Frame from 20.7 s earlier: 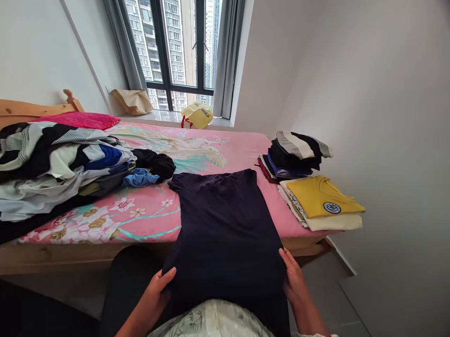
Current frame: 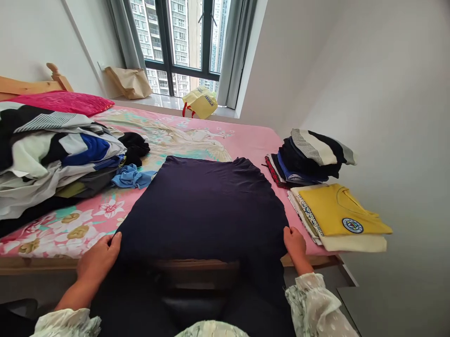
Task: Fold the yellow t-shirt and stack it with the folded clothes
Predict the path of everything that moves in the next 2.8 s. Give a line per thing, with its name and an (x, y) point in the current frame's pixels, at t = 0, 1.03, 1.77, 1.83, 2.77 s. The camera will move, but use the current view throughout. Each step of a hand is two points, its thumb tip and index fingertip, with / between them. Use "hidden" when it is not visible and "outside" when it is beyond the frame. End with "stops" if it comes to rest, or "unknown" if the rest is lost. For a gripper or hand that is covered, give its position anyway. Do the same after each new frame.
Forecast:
left hand: (120, 234)/(114, 242) (134, 223)/(128, 213) (184, 199)/(185, 190) (196, 203)/(201, 194) (174, 171)/(171, 166)
right hand: (288, 227)/(286, 233) (277, 222)/(283, 215) (250, 199)/(253, 191) (232, 202)/(231, 192) (243, 179)/(248, 174)

